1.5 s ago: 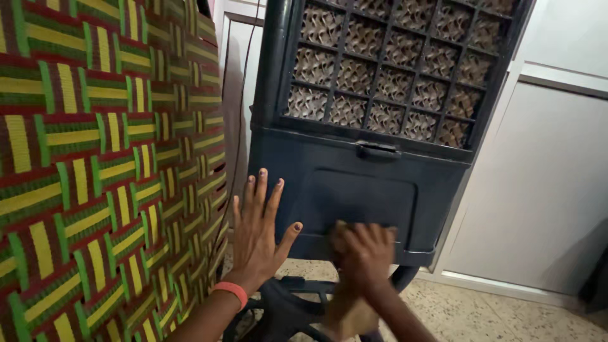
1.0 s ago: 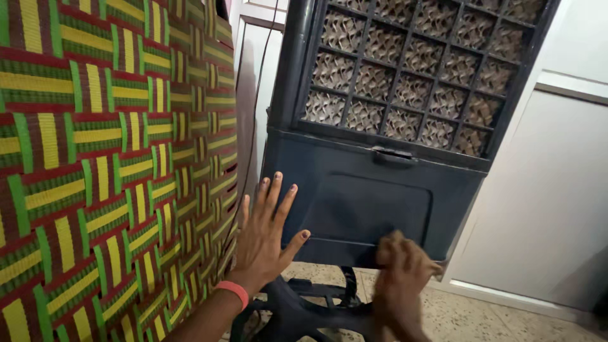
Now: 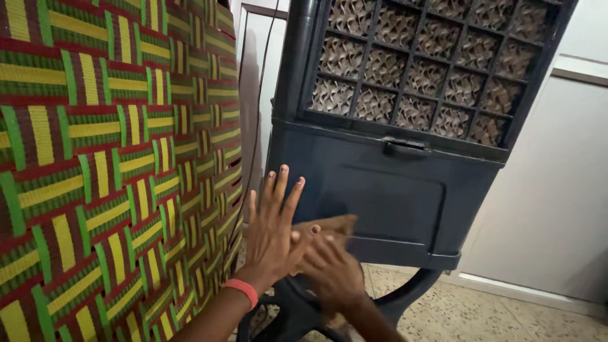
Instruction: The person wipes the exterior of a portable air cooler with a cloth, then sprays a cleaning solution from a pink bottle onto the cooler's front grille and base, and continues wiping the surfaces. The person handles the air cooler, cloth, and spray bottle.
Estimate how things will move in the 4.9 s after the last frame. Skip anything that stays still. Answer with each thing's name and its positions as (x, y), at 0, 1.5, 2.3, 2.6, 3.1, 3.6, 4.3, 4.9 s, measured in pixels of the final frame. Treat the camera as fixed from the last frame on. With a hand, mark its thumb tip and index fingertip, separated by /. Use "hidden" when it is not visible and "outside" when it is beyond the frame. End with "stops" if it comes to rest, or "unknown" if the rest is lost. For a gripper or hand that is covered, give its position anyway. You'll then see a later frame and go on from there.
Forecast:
brown cleaning cloth: (328, 239) (371, 197) (370, 198) (357, 205) (354, 234) (358, 242) (352, 200) (412, 193)
left hand: (317, 226)/(300, 178) (315, 226)/(300, 185) (322, 235)/(310, 188) (322, 235)/(343, 201) (334, 238)/(344, 204) (331, 240)/(346, 206) (326, 241)/(332, 204) (322, 226)/(322, 192)
right hand: (310, 279)/(298, 254) (348, 220)/(347, 188) (340, 220)/(356, 184) (332, 220)/(353, 190) (381, 288)/(377, 278) (352, 287)/(353, 249) (353, 204)/(375, 190) (388, 208)/(406, 180)

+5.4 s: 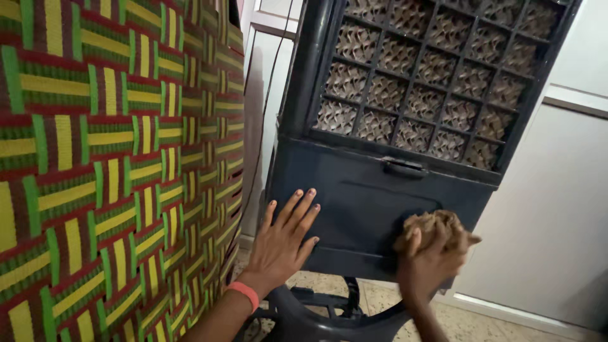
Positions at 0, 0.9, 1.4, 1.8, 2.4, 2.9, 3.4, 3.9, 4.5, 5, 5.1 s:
brown cleaning cloth: (434, 233) (361, 214) (419, 201) (371, 193) (474, 203) (442, 176) (485, 198) (445, 175) (476, 188) (440, 178) (466, 170)
left hand: (317, 239)/(317, 205) (315, 239)/(315, 204) (316, 241)/(315, 207) (330, 224)/(327, 187) (341, 220)/(340, 181) stops
right hand: (414, 230)/(440, 220) (345, 236)/(359, 211) (403, 199)/(438, 194) (344, 210)/(374, 182) (461, 207)/(474, 192) (418, 188)/(435, 170) (486, 198)/(493, 185) (420, 185)/(439, 166) (463, 202)/(469, 181) (428, 186)/(431, 171) (443, 181)/(452, 164)

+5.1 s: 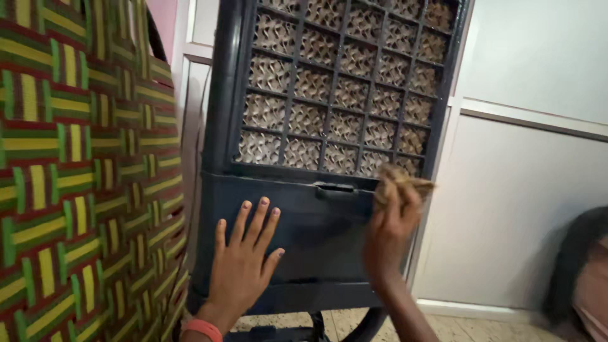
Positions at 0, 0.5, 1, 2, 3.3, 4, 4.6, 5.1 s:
brown cleaning cloth: (399, 185) (425, 195) (387, 183) (408, 226) (421, 222) (402, 212) (405, 220) (400, 211)
right hand: (381, 199)/(386, 181) (418, 201)/(428, 180) (370, 207)/(372, 178) (387, 227)/(413, 210) (411, 226)/(430, 209) (382, 233)/(392, 204) (373, 230)/(401, 207) (379, 230)/(395, 201)

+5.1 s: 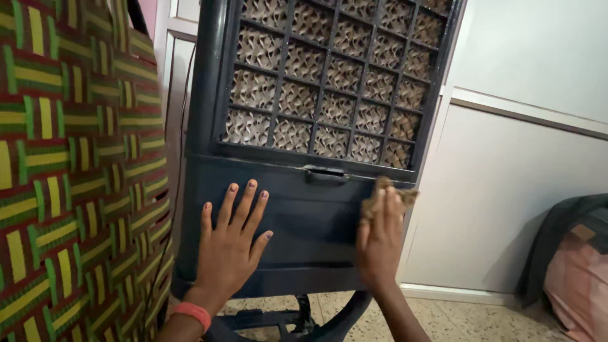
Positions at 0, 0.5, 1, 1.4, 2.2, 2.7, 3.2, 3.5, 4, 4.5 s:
brown cleaning cloth: (388, 199) (351, 243) (347, 216) (360, 255) (375, 272) (315, 230) (368, 254) (371, 267) (364, 261) (382, 197)
left hand: (271, 234)/(265, 195) (269, 230)/(264, 192) (267, 236)/(261, 196) (265, 240)/(265, 200) (265, 242)/(267, 204) (266, 244)/(269, 206) (266, 244)/(269, 205) (265, 245)/(269, 208) (263, 245)/(268, 208) (256, 248)/(258, 209)
right hand: (365, 218)/(383, 189) (330, 270)/(339, 237) (331, 245)/(336, 212) (338, 279)/(352, 249) (354, 283)/(363, 263) (313, 264)/(310, 229) (367, 263)/(363, 256) (376, 274)/(376, 261) (370, 266)/(375, 262) (361, 207)/(388, 191)

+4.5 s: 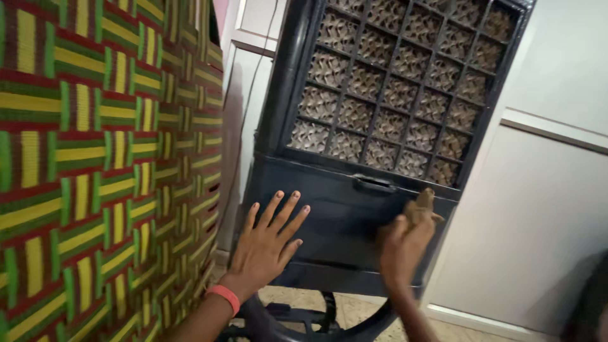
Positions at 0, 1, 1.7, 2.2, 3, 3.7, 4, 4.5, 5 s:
brown cleaning cloth: (421, 209) (281, 172) (265, 181) (263, 178) (313, 69) (308, 101) (310, 85) outside (315, 43)
left hand: (301, 242)/(307, 207) (272, 226)/(252, 185) (288, 239)/(259, 190) (280, 214)/(261, 162) (317, 93)/(314, 27) (309, 123)/(308, 59) (308, 106)/(313, 46) (319, 14)/outside (314, 55)/outside
right hand: (400, 217)/(426, 204) (283, 190)/(281, 161) (284, 196)/(280, 171) (298, 195)/(298, 166) (380, 187)/(397, 164) (354, 115)/(355, 96) (353, 120)/(355, 106) (366, 27)/outside outside

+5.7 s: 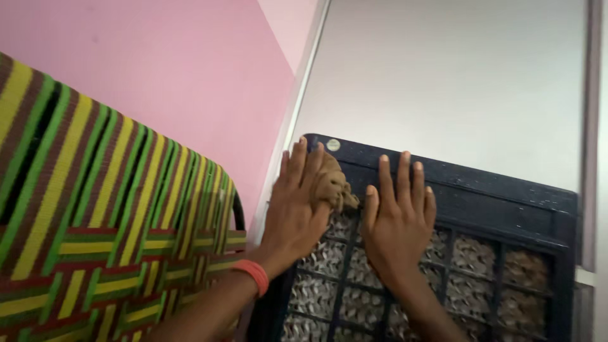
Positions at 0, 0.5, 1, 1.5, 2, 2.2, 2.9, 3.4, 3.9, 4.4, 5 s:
brown cleaning cloth: (326, 182) (335, 166) (350, 178) (410, 188) (366, 170) (446, 189) (335, 171) (435, 211) (324, 185) (403, 224) (434, 211)
left hand: (325, 196)/(316, 148) (345, 183)/(330, 132) (365, 220)/(314, 145) (368, 219)/(308, 152) (355, 214)/(291, 147) (355, 210)/(293, 144) (348, 212)/(291, 148) (343, 207)/(286, 152) (312, 188)/(285, 153) (317, 190)/(286, 154) (309, 189)/(288, 157)
right hand: (373, 187)/(386, 157) (383, 193)/(392, 161) (360, 179)/(361, 162) (402, 177)/(414, 162) (358, 191)/(353, 154) (426, 209)/(430, 171) (328, 196)/(331, 171) (430, 231)/(433, 209) (318, 214)/(315, 190) (399, 248)/(389, 226) (429, 217)/(435, 208)

